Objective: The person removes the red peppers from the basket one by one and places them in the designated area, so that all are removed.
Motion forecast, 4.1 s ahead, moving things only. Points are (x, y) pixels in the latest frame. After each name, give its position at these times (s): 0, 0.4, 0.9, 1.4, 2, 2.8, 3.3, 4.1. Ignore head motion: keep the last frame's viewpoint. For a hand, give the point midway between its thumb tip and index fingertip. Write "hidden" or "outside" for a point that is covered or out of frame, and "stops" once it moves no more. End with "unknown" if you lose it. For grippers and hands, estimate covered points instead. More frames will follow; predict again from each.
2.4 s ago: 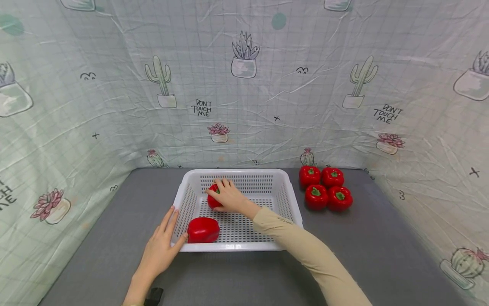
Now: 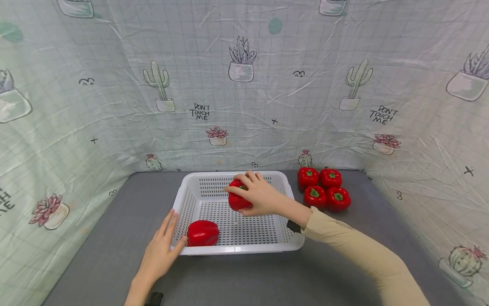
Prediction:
red bell pepper: (240, 196) (258, 192) (280, 197) (303, 203) (321, 210) (321, 217) stops
right hand: (231, 202) (250, 198) (272, 202) (294, 208) (314, 214) (314, 222) stops

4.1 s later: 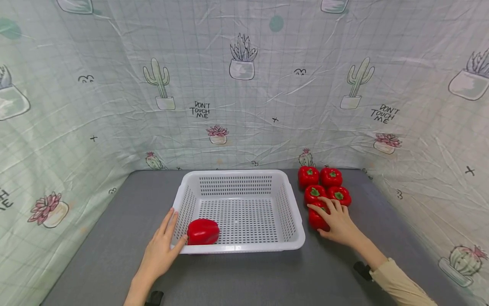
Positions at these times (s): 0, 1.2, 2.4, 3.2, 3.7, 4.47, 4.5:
right hand: (312, 219) (317, 222) (311, 218) (288, 200) (263, 186) (223, 192) (221, 193)

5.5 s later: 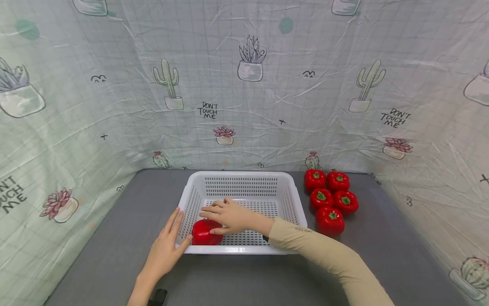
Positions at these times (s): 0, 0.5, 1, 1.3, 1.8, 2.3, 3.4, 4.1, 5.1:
red bell pepper: (207, 233) (207, 233) (210, 233) (216, 233) (224, 233) (231, 232) (241, 221) (255, 213) (286, 208)
right hand: (204, 225) (203, 233) (206, 237) (212, 235) (217, 237) (225, 235) (236, 227) (252, 218) (284, 214)

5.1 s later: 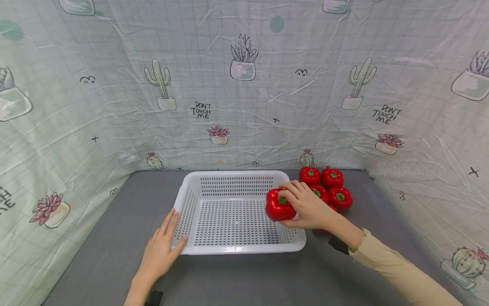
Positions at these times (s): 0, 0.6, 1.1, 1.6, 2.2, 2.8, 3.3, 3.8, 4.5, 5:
red bell pepper: (280, 205) (301, 209) (315, 212) (323, 212) (337, 213) (352, 207) (356, 213) (354, 216) (352, 218) (351, 220)
right hand: (279, 211) (296, 213) (309, 216) (316, 217) (329, 215) (348, 207) (353, 213) (350, 218) (348, 221) (347, 223)

